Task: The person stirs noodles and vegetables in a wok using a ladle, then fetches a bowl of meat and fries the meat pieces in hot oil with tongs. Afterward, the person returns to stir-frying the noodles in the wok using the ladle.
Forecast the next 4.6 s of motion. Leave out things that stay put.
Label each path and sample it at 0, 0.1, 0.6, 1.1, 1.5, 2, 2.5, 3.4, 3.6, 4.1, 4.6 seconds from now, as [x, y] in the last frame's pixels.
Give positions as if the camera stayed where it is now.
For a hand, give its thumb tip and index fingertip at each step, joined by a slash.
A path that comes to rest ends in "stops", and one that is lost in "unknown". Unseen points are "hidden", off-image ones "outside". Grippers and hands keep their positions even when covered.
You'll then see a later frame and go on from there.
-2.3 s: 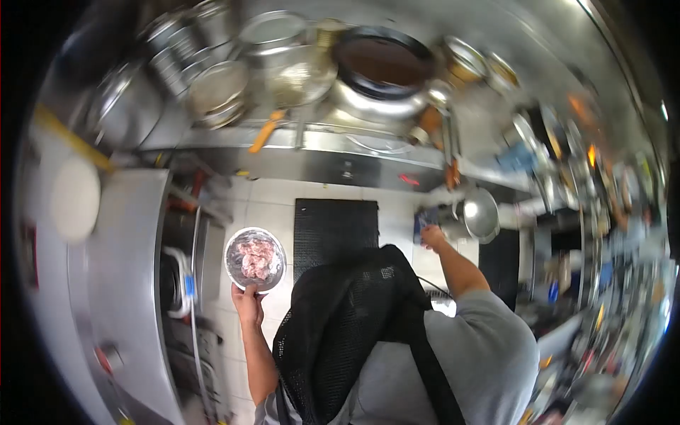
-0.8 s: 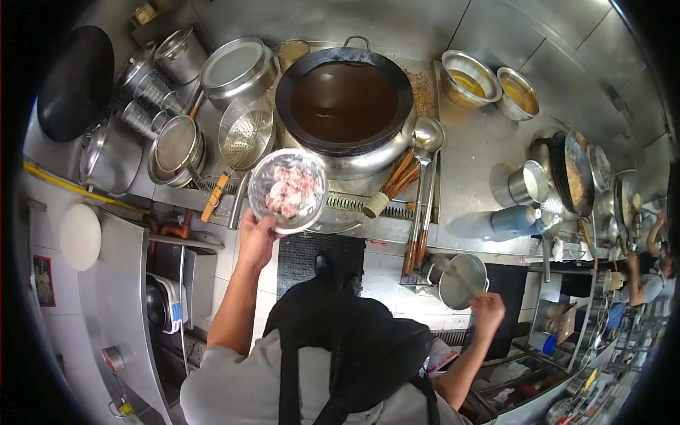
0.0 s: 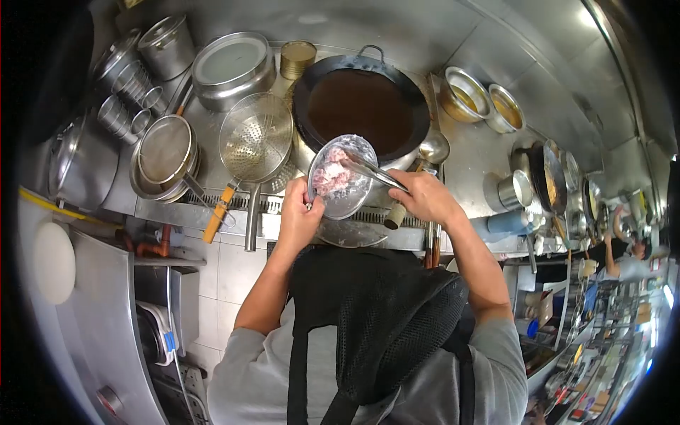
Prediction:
small steel bowl: [343, 176] [335, 172] [314, 178] [294, 186] [307, 195] [326, 186] [307, 210] [311, 194] [316, 181] [321, 154] [296, 188]
metal tongs: [374, 172] [372, 169] [386, 120] [363, 148] [350, 191] [413, 145] [413, 125] [348, 185] [376, 161] [410, 119] [408, 101]
floured meat pieces: [334, 174] [328, 171] [310, 177] [290, 185] [303, 196] [326, 190] [309, 212] [310, 196] [319, 186] [323, 159] [296, 191]
left hand: [317, 196]/[309, 194] [310, 194]/[304, 190] [297, 201]/[293, 192] [278, 210]/[274, 204] [284, 219]/[280, 218] [311, 207]/[306, 198] [290, 230]/[286, 218] [285, 214]/[283, 207] [296, 202]/[295, 187] [308, 178]/[302, 164] [284, 213]/[277, 204]
right hand: [396, 194]/[393, 174] [396, 190]/[391, 171] [397, 135]/[402, 126] [392, 175]/[387, 146] [379, 207]/[372, 188] [433, 167]/[430, 151] [415, 148]/[429, 139] [377, 199]/[375, 188] [403, 186]/[397, 169] [431, 139]/[427, 127] [422, 125]/[428, 102]

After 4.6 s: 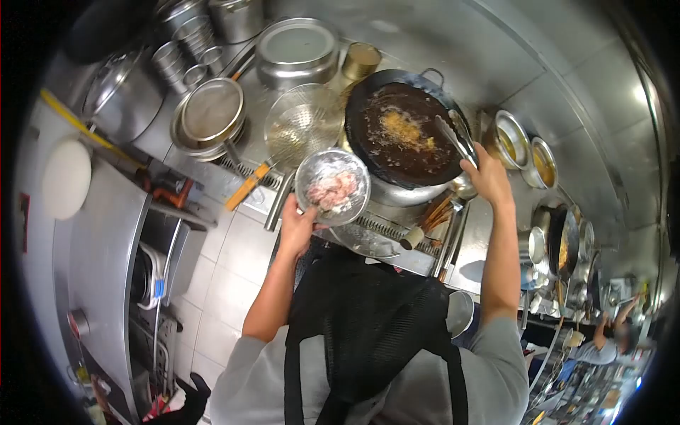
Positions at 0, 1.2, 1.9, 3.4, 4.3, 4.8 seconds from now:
metal tongs: [458, 137] [430, 163] [365, 190] [370, 182] [455, 140] [457, 141]
right hand: [465, 164]/[475, 143] [439, 179]/[450, 162] [386, 209]/[381, 188] [396, 204]/[392, 187] [460, 160]/[470, 155] [458, 154]/[465, 161]

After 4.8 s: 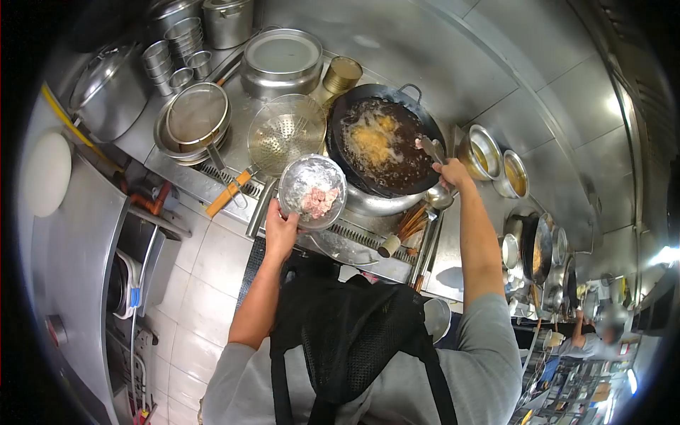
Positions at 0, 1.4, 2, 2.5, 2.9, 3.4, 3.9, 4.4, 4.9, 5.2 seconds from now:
small steel bowl: [312, 191] [345, 188] [318, 193] [315, 196] [337, 191] [322, 183] [319, 185] [324, 192] [314, 183] [309, 189]
metal tongs: [433, 153] [416, 171] [432, 147] [345, 195] [427, 162] [423, 136] [367, 184] [412, 132] [425, 119] [343, 192]
floured meat pieces: [319, 201] [342, 195] [317, 201] [317, 205] [336, 206] [322, 195] [326, 196] [328, 206] [322, 196] [314, 197]
left hand: [296, 212]/[291, 205] [328, 204]/[324, 191] [301, 212]/[298, 206] [290, 217]/[287, 205] [318, 208]/[315, 199] [307, 200]/[303, 194] [302, 205]/[297, 198] [307, 208]/[303, 202] [297, 202]/[294, 195] [287, 208]/[282, 202]
right hand: [434, 165]/[441, 172] [428, 196]/[430, 176] [436, 170]/[448, 152] [364, 213]/[357, 193] [434, 179]/[438, 164] [433, 160]/[441, 138] [388, 199]/[381, 182] [420, 146]/[429, 140] [428, 136]/[442, 128] [364, 206]/[356, 178]

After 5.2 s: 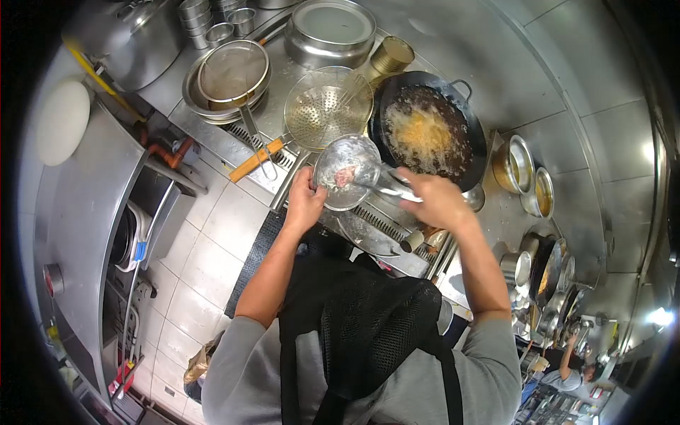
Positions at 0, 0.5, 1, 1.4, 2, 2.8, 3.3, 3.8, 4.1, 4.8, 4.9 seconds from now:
small steel bowl: [347, 172] [367, 176] [320, 203] [202, 188] [60, 288] hidden hidden hidden hidden hidden hidden
metal tongs: [387, 184] [455, 164] [490, 144] [461, 194] [372, 210] [380, 273] [413, 269] [411, 269] hidden hidden hidden
floured meat pieces: [344, 176] [429, 129] stops
left hand: [321, 188]/[316, 181] [343, 191]/[342, 179] [317, 228]/[310, 208] [202, 232]/[193, 221] [280, 251]/[281, 247] [304, 247]/[307, 242] [310, 251]/[315, 245] [364, 255]/[366, 256] [421, 281]/[421, 281] [485, 329]/[487, 329] [492, 325]/[493, 326]
right hand: [406, 204]/[403, 172] [463, 187]/[465, 170] [490, 161]/[504, 155] [446, 210]/[464, 201] [363, 235]/[390, 217] [370, 289]/[388, 282] [408, 276]/[413, 279] [380, 309]/[380, 309] [384, 350]/[380, 352] [490, 357]/[492, 356] [494, 355]/[494, 354]

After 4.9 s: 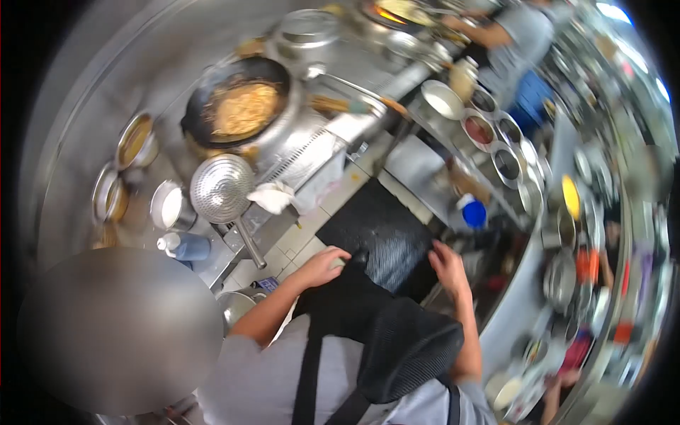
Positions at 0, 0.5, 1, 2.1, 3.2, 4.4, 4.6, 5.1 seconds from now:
long steel ladle: [345, 85] [345, 85] [346, 81] [263, 63] [293, 66] [290, 87] [291, 93] [309, 74]
black two-handled noodle wok: [238, 103] [238, 103] [238, 103] [236, 82] [245, 85] [250, 89] [253, 103] [249, 87]
white cloth: [272, 197] [272, 197] [265, 197] [274, 129] [283, 124] [287, 128] [313, 161] [287, 139]
noodles and vegetables: [244, 108] [244, 108] [244, 108] [237, 104] [252, 96] [254, 104] [239, 94] [256, 103]
left hand: [340, 269]/[347, 257] [332, 159]/[327, 146] [275, 193]/[256, 201] [269, 117]/[260, 124] [281, 112]/[280, 113] [281, 117]/[280, 119] [311, 149]/[304, 148] [284, 127]/[283, 125]
right hand: [431, 255]/[435, 244] [428, 174]/[425, 169] [385, 106]/[377, 94] [309, 65]/[303, 65] [352, 60]/[342, 59] [342, 79]/[330, 73] [349, 97]/[336, 87] [363, 53]/[349, 54]

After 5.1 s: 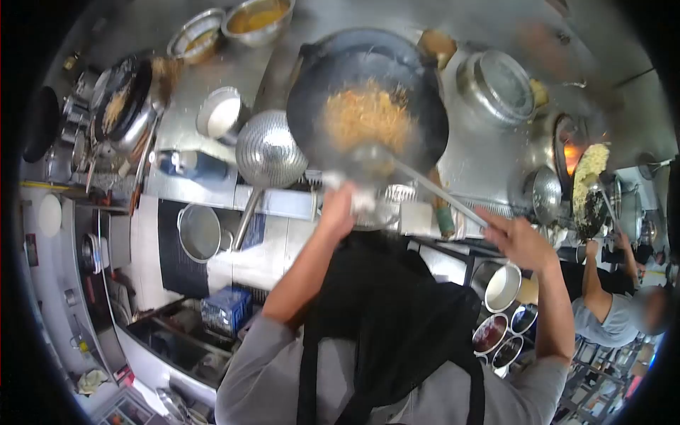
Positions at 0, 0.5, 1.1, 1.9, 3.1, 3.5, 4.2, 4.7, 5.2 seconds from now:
long steel ladle: [424, 185] [407, 178] [405, 146] [391, 145] [432, 124] [436, 130] [405, 129] [408, 145] [433, 155]
black two-handled noodle wok: [368, 109] [365, 114] [363, 116] [363, 93] [369, 90] stops
white cloth: [351, 192] [353, 187] [351, 214] [354, 167] [365, 158] [364, 156] [362, 156] [347, 174] [370, 157]
noodles and vegetables: [368, 117] [364, 111] [370, 84] [360, 93] [370, 97] [369, 91] [377, 94] [381, 98] [373, 97]
left hand: [355, 188]/[358, 181] [355, 180]/[358, 177] [360, 212]/[357, 200] [356, 160]/[355, 156] [369, 150]/[368, 148] [369, 147]/[365, 148] [367, 144]/[361, 145] [343, 161]/[349, 161] [373, 148]/[373, 149]
right hand: [489, 236]/[481, 211] [457, 240]/[455, 215] [439, 216]/[444, 194] [431, 202]/[430, 178] [465, 198]/[467, 174] [454, 190]/[457, 173] [462, 174]/[451, 155] [467, 198]/[454, 177] [485, 203]/[479, 181]

